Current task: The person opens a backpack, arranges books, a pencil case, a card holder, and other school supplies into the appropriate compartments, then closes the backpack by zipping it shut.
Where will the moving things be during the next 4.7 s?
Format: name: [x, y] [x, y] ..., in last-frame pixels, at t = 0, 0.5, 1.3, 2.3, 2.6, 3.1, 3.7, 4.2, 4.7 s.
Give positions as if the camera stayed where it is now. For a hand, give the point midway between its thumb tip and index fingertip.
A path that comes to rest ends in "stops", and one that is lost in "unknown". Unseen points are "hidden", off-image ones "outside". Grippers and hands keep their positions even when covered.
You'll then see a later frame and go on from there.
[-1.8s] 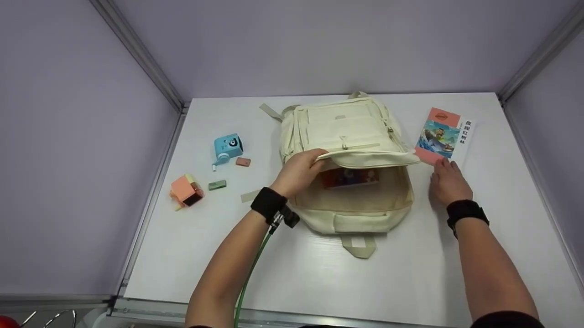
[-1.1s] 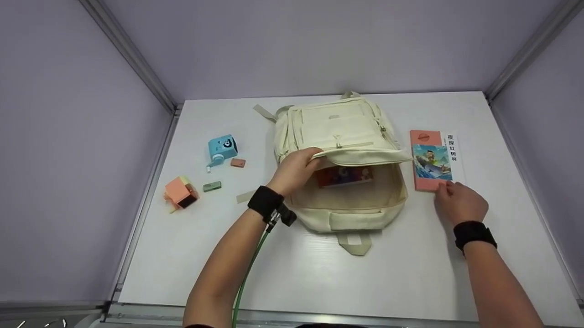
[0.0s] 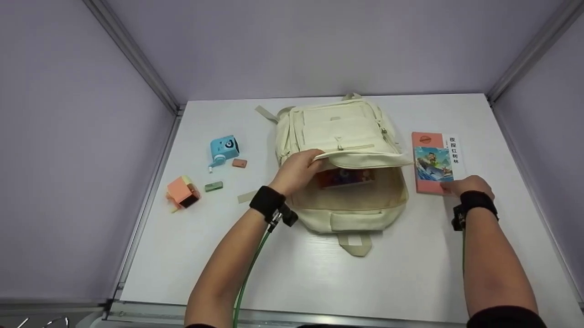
pink and white illustrated book: [438, 163] [439, 164] [441, 163] [426, 190] [387, 186] [352, 175] [343, 171] [343, 173] [345, 177]
right hand: [452, 187] [453, 185] [462, 178] [455, 194] [414, 185] [374, 171] [359, 164] [374, 169] [416, 154]

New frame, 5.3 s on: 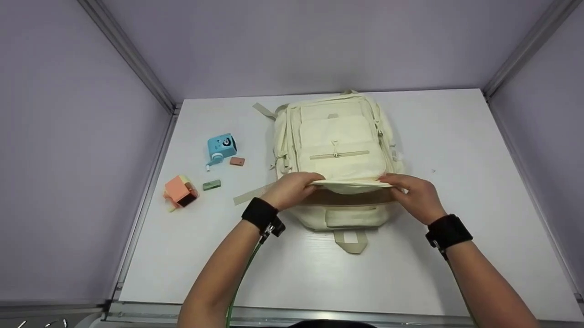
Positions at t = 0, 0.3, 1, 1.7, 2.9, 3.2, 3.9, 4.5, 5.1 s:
left hand: [323, 183] [318, 195] [316, 203] [350, 192] [368, 180] [367, 180] [369, 180] [373, 198] [372, 195]
right hand: [385, 182] [378, 195] [371, 207] [404, 162] [395, 157] [399, 164] [401, 179] [399, 179] [407, 196]

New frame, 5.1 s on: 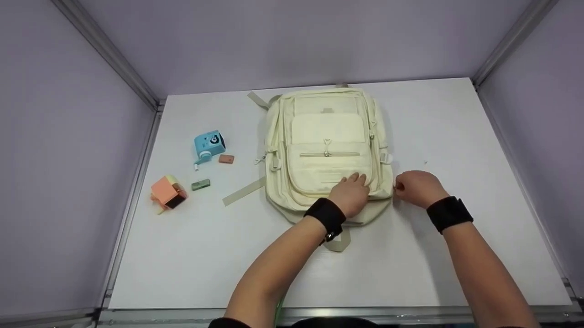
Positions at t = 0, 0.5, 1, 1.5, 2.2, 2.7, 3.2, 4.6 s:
left hand: [366, 191] [365, 193] [340, 201] [336, 195] [335, 195] [324, 197] [324, 195] [309, 192]
right hand: [401, 191] [392, 204] [392, 205] [383, 210] [367, 210] [369, 212] [357, 212] [341, 211]

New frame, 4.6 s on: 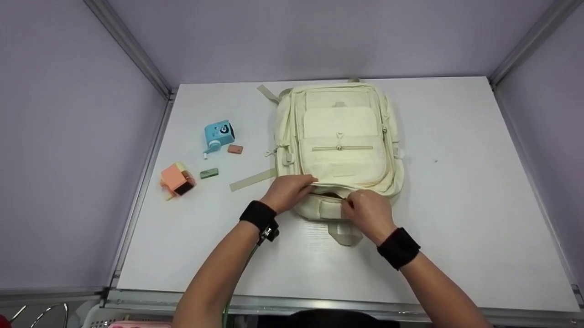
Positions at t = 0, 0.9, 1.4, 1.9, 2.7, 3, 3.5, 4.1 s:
left hand: [317, 184] [316, 189] [317, 203] [313, 211] [314, 205] [308, 205] [290, 197] [285, 198]
right hand: [349, 205] [321, 201] [319, 207] [318, 195] [321, 194] [322, 194] [322, 196] [303, 195]

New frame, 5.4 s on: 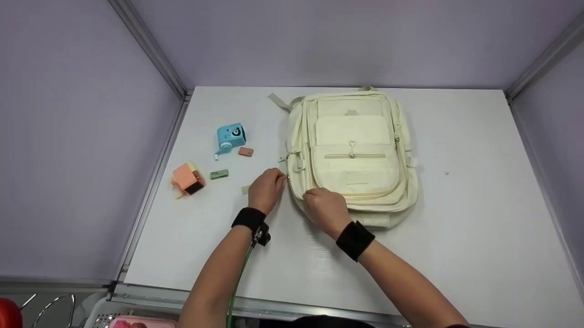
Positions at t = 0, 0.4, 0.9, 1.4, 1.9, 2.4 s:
left hand: [286, 177] [285, 174] [284, 175] [284, 170] [285, 159] [286, 161]

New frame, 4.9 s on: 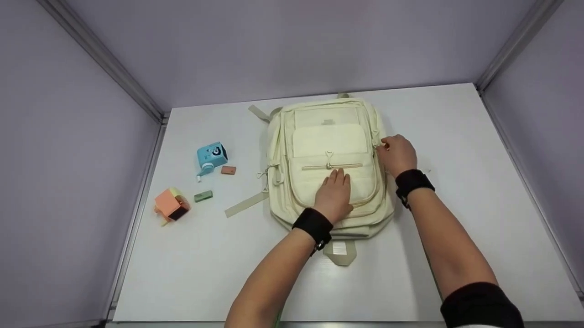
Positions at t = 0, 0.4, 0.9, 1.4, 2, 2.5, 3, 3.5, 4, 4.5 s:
left hand: [351, 189] [350, 189] [359, 186] [377, 186] [376, 184] [373, 189] [360, 188] [361, 188] [365, 195] [362, 200]
right hand: [379, 144] [375, 143] [379, 144] [380, 149] [384, 165] [382, 165] [387, 173] [390, 187] [391, 195] [391, 192]

